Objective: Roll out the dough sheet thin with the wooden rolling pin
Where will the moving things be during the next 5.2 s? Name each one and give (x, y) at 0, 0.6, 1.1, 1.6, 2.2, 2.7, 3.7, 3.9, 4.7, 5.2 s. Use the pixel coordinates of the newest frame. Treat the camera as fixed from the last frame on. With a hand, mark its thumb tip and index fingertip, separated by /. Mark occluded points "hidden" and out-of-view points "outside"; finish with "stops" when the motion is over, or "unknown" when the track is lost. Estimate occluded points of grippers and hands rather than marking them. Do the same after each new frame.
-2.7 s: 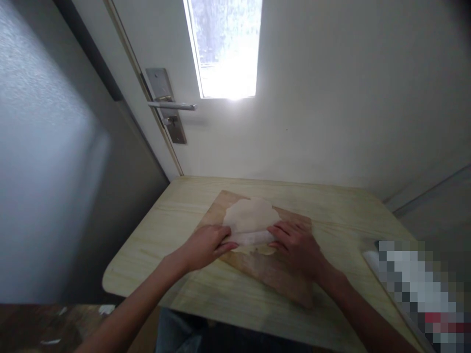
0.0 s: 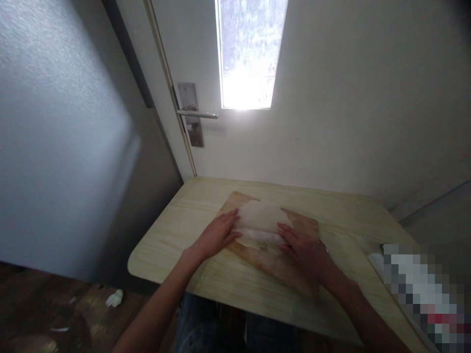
wooden rolling pin: (259, 236) (256, 235) (256, 244) (257, 256) (260, 254) (259, 251) (255, 218) (256, 220) (258, 230) (258, 240)
left hand: (240, 235)/(240, 221) (240, 217)/(239, 202) (233, 226)/(238, 211) (228, 238)/(234, 220) (229, 238)/(231, 225) (231, 230)/(234, 220) (238, 197)/(236, 199) (241, 202)/(238, 196) (237, 219)/(242, 204) (236, 234)/(241, 219)
right hand: (283, 244)/(276, 234) (272, 235)/(273, 219) (270, 257)/(271, 233) (276, 268)/(268, 249) (280, 265)/(274, 251) (282, 261)/(273, 247) (269, 209)/(268, 199) (269, 212)/(267, 203) (271, 235)/(266, 219) (272, 263)/(270, 236)

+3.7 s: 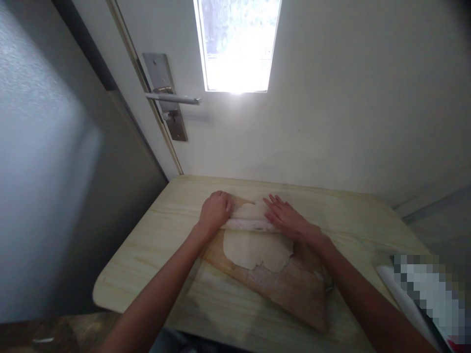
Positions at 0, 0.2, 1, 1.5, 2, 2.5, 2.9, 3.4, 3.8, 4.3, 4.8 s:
wooden rolling pin: (249, 225) (250, 227) (252, 241) (252, 255) (255, 265) (253, 228) (254, 223) (254, 237) (256, 244) (250, 227) (249, 212)
left hand: (229, 200)/(227, 202) (232, 206)/(229, 198) (228, 229)/(233, 209) (226, 249)/(232, 228) (221, 272)/(229, 242) (234, 202)/(232, 195) (235, 194)/(232, 201) (236, 217)/(233, 213) (247, 232)/(246, 221) (249, 208)/(249, 208) (247, 194)/(246, 195)
right hand: (265, 214)/(264, 201) (264, 219)/(263, 205) (267, 247)/(262, 227) (269, 283)/(266, 249) (271, 316)/(268, 272) (262, 217)/(263, 203) (264, 203)/(262, 200) (270, 228)/(267, 219) (260, 243)/(256, 226) (254, 216)/(250, 207) (251, 197)/(249, 195)

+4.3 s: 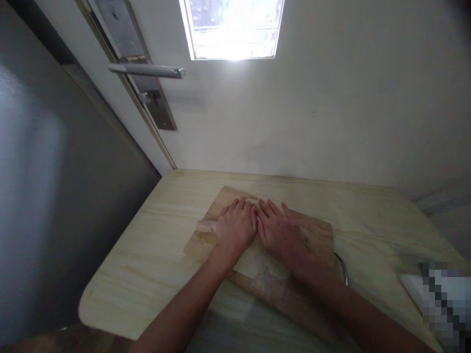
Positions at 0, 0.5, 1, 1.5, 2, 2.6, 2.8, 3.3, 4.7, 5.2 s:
wooden rolling pin: (254, 230) (252, 212) (251, 207) (252, 220) (253, 239) (251, 216) (249, 209) (249, 201) (247, 211) (246, 227)
left hand: (252, 209)/(252, 208) (250, 191)/(249, 192) (249, 187)/(245, 192) (249, 205)/(247, 204) (250, 221)/(249, 211) (248, 199)/(246, 198) (247, 191)/(245, 194) (246, 180)/(242, 186) (240, 197)/(237, 198) (241, 217)/(234, 210)
right hand: (258, 219)/(253, 206) (254, 195)/(252, 192) (253, 191)/(254, 197) (255, 209)/(253, 202) (254, 221)/(250, 210) (252, 199)/(251, 194) (252, 191)/(251, 192) (252, 181)/(251, 184) (247, 198)/(249, 183) (249, 220)/(249, 204)

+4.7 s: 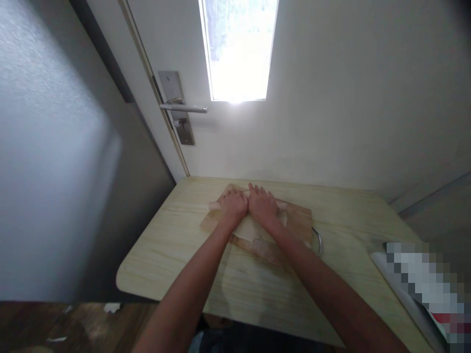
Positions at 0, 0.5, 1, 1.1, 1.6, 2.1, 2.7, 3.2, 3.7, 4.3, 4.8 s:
wooden rolling pin: (249, 207) (247, 218) (248, 206) (248, 207) (246, 200) (247, 204) (248, 214) (248, 206) (247, 201) (246, 199) (246, 216)
left hand: (243, 195)/(241, 197) (244, 209)/(238, 206) (242, 198)/(240, 196) (242, 193)/(240, 194) (240, 186)/(237, 190) (241, 188)/(238, 191) (245, 210)/(240, 199) (243, 194)/(241, 185) (241, 187)/(239, 184) (240, 184)/(234, 182) (241, 210)/(238, 201)
right hand: (249, 195)/(250, 185) (250, 211)/(250, 201) (248, 199)/(248, 193) (248, 194)/(247, 190) (247, 187)/(248, 190) (247, 189)/(249, 193) (249, 212)/(247, 204) (247, 196)/(245, 192) (243, 187)/(244, 190) (244, 185)/(247, 187) (247, 213)/(245, 204)

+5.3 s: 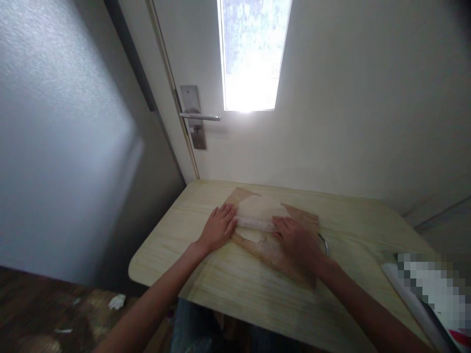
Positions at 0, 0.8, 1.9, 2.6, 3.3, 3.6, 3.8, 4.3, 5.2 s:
wooden rolling pin: (256, 225) (255, 223) (246, 226) (251, 225) (253, 226) (251, 227) (247, 226) (242, 231) (257, 207)
left hand: (236, 219)/(238, 209) (250, 191)/(246, 187) (229, 198)/(236, 190) (236, 195)/(240, 193) (241, 192)/(243, 189) (237, 194)/(240, 188) (232, 199)/(236, 190) (221, 205)/(228, 200) (229, 206)/(233, 208)
right hand: (275, 231)/(271, 223) (263, 251)/(253, 229) (263, 254)/(239, 246) (269, 248)/(250, 233) (262, 247)/(250, 227) (259, 248)/(246, 228) (261, 249)/(244, 231) (265, 253)/(243, 235) (279, 215)/(265, 207)

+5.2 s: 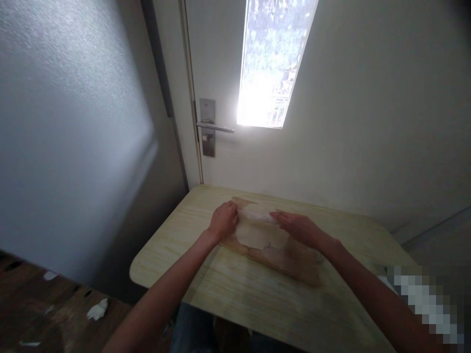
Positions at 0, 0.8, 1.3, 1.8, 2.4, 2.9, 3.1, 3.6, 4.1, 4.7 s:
wooden rolling pin: (261, 216) (258, 210) (259, 213) (260, 223) (262, 233) (260, 231) (259, 231) (260, 240) (262, 247) (263, 229)
left hand: (235, 213)/(237, 215) (241, 199)/(236, 195) (242, 203)/(240, 200) (242, 221)/(240, 213) (241, 240)/(239, 227) (244, 215)/(240, 207) (245, 213)/(240, 205) (244, 225)/(242, 211) (241, 238)/(240, 223) (245, 211)/(239, 203)
right hand: (282, 225)/(268, 217) (268, 201)/(268, 198) (272, 208)/(270, 205) (275, 233)/(275, 222) (278, 252)/(277, 233) (274, 216)/(272, 210) (274, 217)/(272, 209) (273, 238)/(272, 224) (276, 256)/(274, 235) (277, 211)/(276, 204)

